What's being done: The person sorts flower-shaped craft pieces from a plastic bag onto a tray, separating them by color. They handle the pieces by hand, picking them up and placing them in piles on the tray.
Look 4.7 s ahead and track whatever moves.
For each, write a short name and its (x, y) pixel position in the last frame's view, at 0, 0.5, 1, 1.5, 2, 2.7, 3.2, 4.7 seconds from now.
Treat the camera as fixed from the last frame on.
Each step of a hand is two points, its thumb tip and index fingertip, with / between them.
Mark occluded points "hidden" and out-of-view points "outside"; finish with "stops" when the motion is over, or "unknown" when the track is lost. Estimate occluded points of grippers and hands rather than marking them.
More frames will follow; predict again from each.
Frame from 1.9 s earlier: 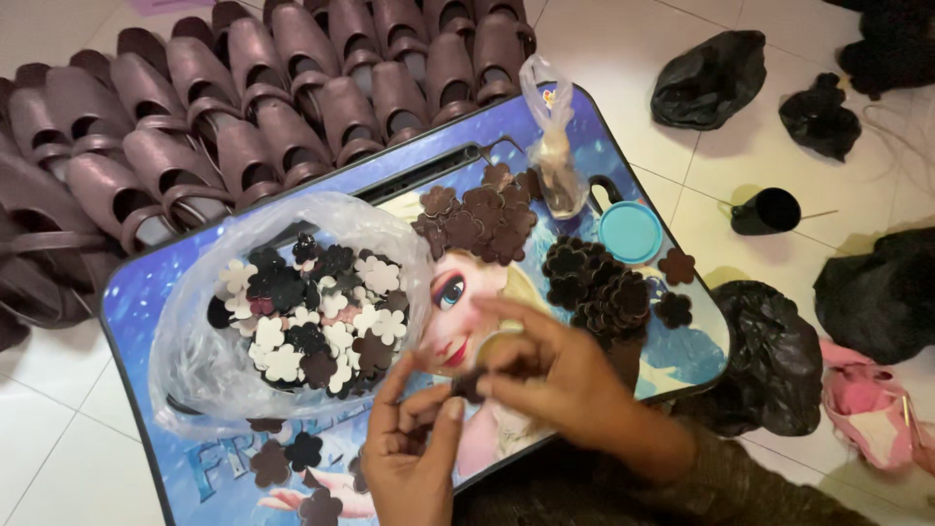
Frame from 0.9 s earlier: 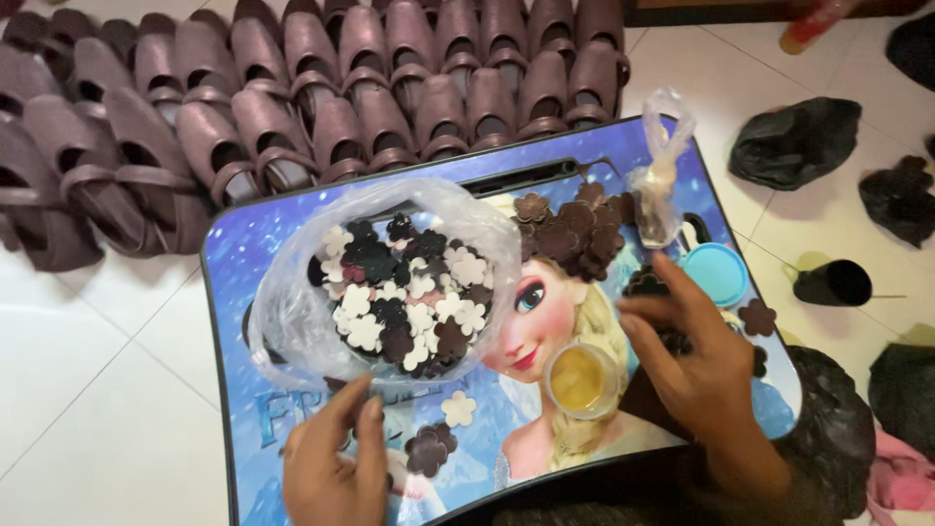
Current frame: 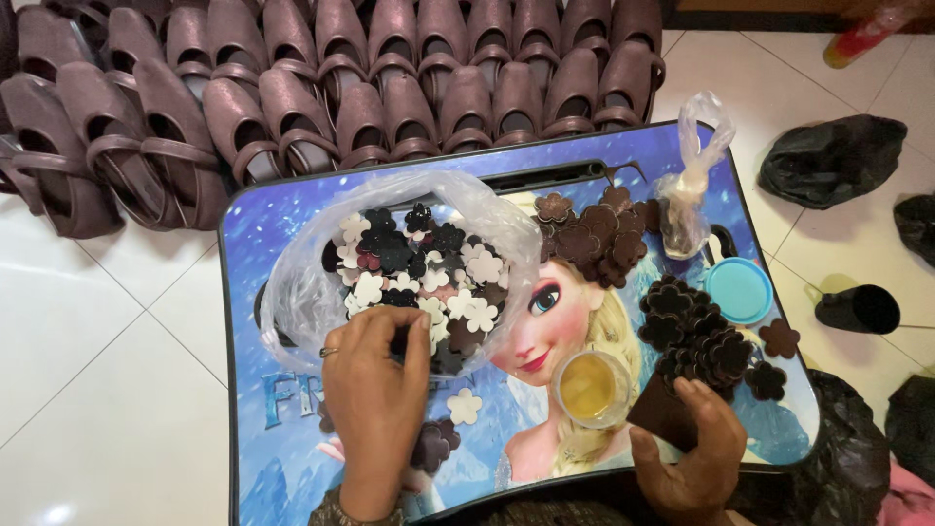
left hand: (422, 320)/(416, 320) (415, 323)/(414, 330) (429, 311)/(394, 270) (497, 277)/(482, 247) (390, 279)/(386, 252) (339, 273)/(372, 230) (394, 282)/(365, 228) (406, 278)/(375, 267)
right hand: (634, 424)/(685, 388) (630, 423)/(682, 389) (627, 423)/(681, 390) (625, 420)/(699, 399) stops

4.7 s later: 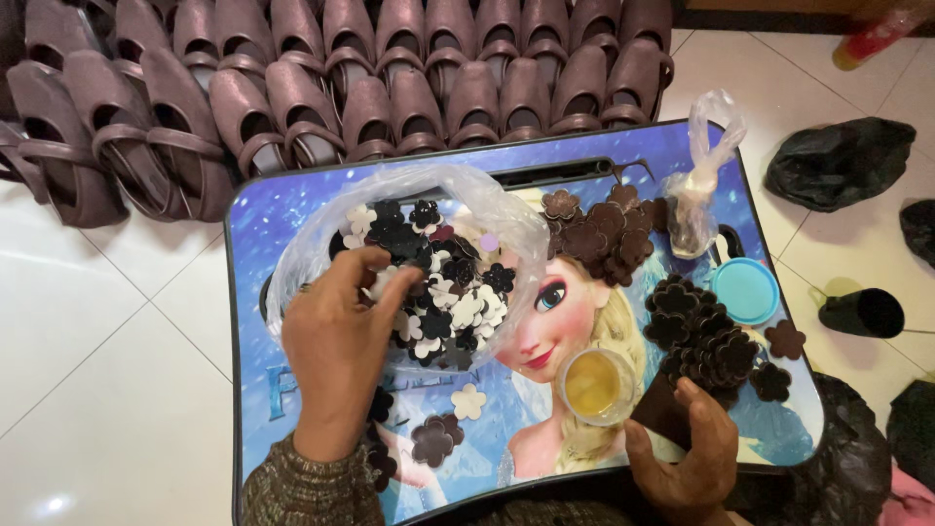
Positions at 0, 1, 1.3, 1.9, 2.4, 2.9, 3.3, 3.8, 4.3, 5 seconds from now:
clear plastic bag of flower cutouts: (409, 270) (433, 305) (424, 293) stops
left hand: (410, 273)/(380, 261) (443, 277)/(428, 234) (418, 231)/(407, 217) (405, 297)/(396, 262) (420, 295)/(412, 284) (425, 315)/(410, 324) (471, 267)/(465, 248) (432, 257)/(432, 235) (438, 281)/(447, 255) (403, 287)/(354, 219)
right hand: (629, 417)/(702, 398) (623, 418)/(699, 401) (622, 419)/(698, 403) (622, 421)/(698, 404) (624, 421)/(698, 404) (623, 423)/(697, 406) (618, 423)/(690, 407) (614, 423)/(686, 409) (618, 422)/(687, 407) (624, 427)/(694, 406)

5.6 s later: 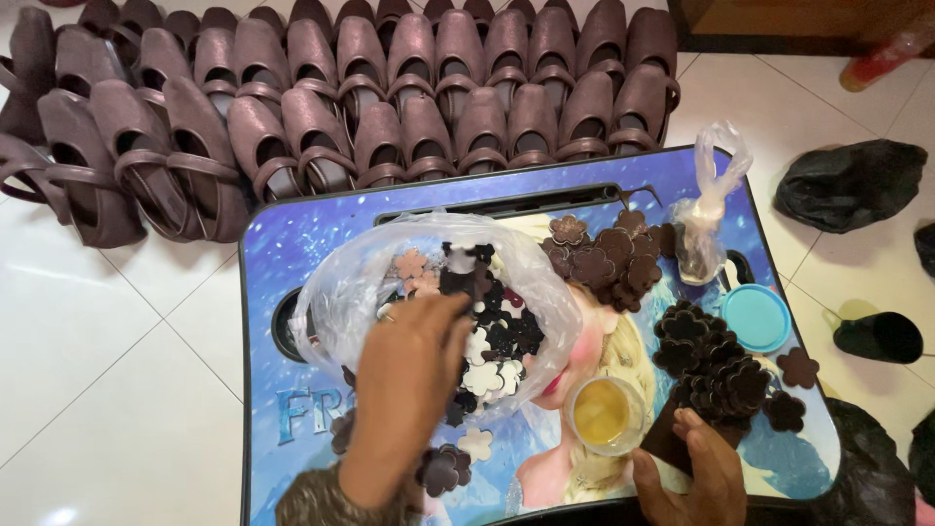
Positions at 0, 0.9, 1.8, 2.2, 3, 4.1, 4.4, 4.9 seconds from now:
left hand: (466, 324)/(461, 302) (412, 335)/(390, 305) (436, 311)/(431, 281) (432, 296)/(424, 266) (419, 311)/(363, 239) (424, 319)/(420, 317) (384, 327)/(374, 310) (410, 394)/(397, 353)

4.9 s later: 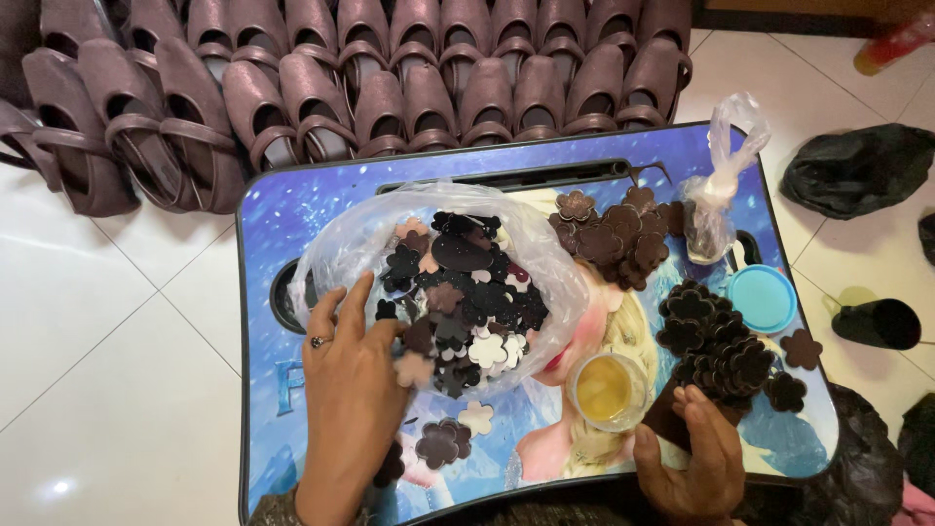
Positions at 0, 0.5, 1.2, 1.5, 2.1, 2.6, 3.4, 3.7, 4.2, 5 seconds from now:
black flower cutout: hidden hidden hidden hidden hidden hidden hidden hidden (438, 359) (517, 419)
left hand: (409, 370)/(397, 329) (434, 296)/(438, 280) (440, 312)/(427, 282) (436, 319)/(418, 294) (376, 304)/(378, 280) (359, 295)/(389, 292) (502, 362)/(498, 344) (462, 283)/(454, 264) (437, 371)/(430, 334) (508, 428)/(497, 388)
right hand: (641, 422)/(695, 404) (640, 419)/(690, 401) (641, 419)/(689, 400) (639, 422)/(685, 401) (647, 422)/(689, 401) (644, 422)/(686, 398) (638, 414)/(680, 393) (636, 418)/(679, 397) (669, 408)/(721, 362) (536, 426)/(539, 357)

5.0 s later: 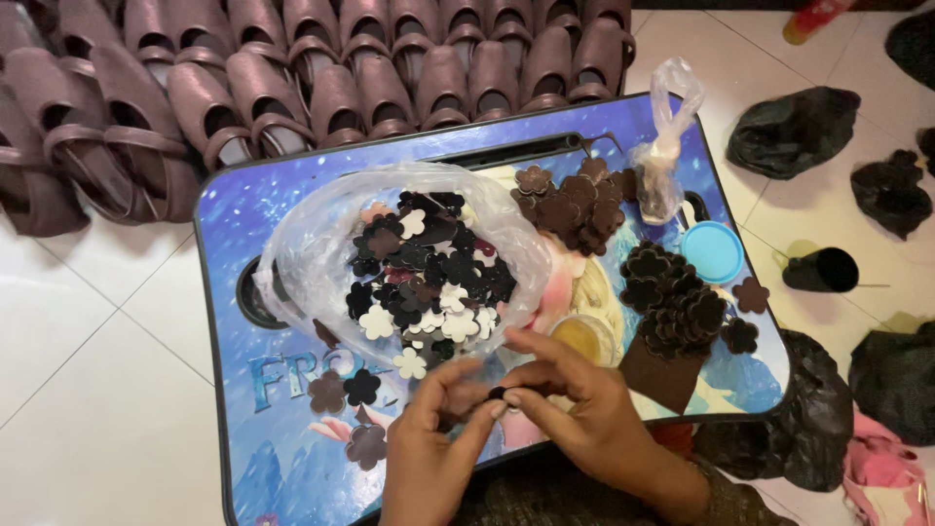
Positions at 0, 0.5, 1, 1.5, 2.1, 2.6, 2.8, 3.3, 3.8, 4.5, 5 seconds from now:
round blue lid: (710, 251) (710, 251) (713, 256) (577, 348) (566, 357) (570, 341) (567, 324) (562, 341) (566, 341) (570, 339) (563, 330)
small clear cup of yellow glue: (580, 343) (580, 343) (576, 352) (573, 362) (574, 358) (574, 355) (572, 339) (563, 358) (570, 356) (572, 355) (564, 345)
black flower cutout: (498, 394) (492, 373) hidden hidden hidden hidden hidden (482, 370) stops
left hand: (490, 404)/(476, 368) (478, 396)/(474, 369) (554, 403)/(518, 323) (549, 391)/(519, 312) (554, 396)/(522, 322) (554, 384)/(533, 310) (551, 366)/(531, 289) (564, 376)/(529, 306) (556, 379)/(544, 309) (554, 378)/(545, 305) (556, 370)/(541, 300)
right hand: (517, 399)/(514, 331) (708, 288)/(761, 238) (715, 261)/(769, 199) (567, 405)/(559, 378) (540, 386)/(562, 315) (592, 377)/(663, 278) (603, 344)/(684, 264) (576, 319)/(617, 250) (575, 371)/(574, 326) (568, 364)/(586, 332) (584, 371)/(580, 322)

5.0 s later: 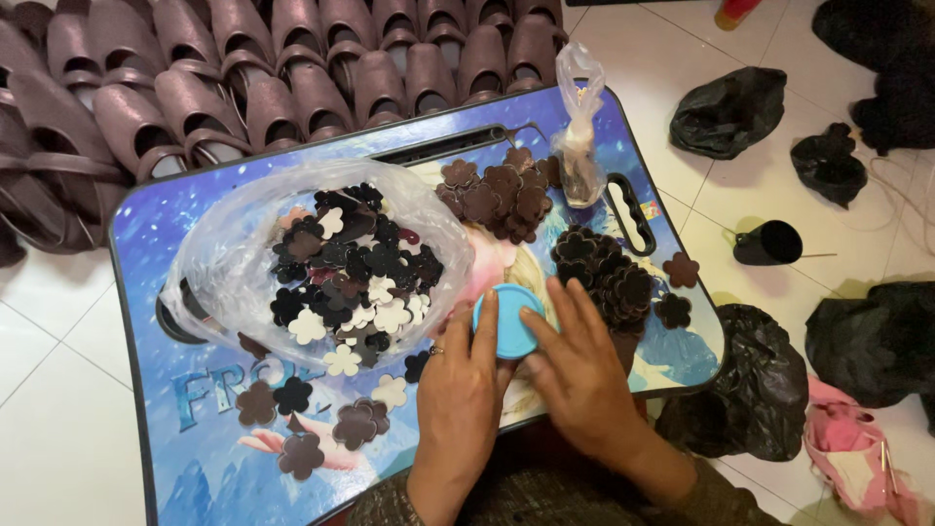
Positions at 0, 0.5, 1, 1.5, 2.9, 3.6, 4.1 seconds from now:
round blue lid: (508, 321) (516, 304) (519, 297) stops
small clear cup of yellow glue: (508, 336) (516, 319) (519, 312) stops
left hand: (512, 363)/(488, 294) (517, 351)/(484, 271) (516, 345)/(489, 264) (516, 348)/(489, 266) (484, 380)/(479, 361) (452, 381)/(443, 367) (412, 385)/(405, 374)
right hand: (539, 362)/(531, 313) (580, 322)/(551, 297) (528, 338)/(524, 307) (527, 342)/(521, 309) (533, 389)/(502, 360) (505, 411)/(471, 371) (522, 385)/(482, 349)

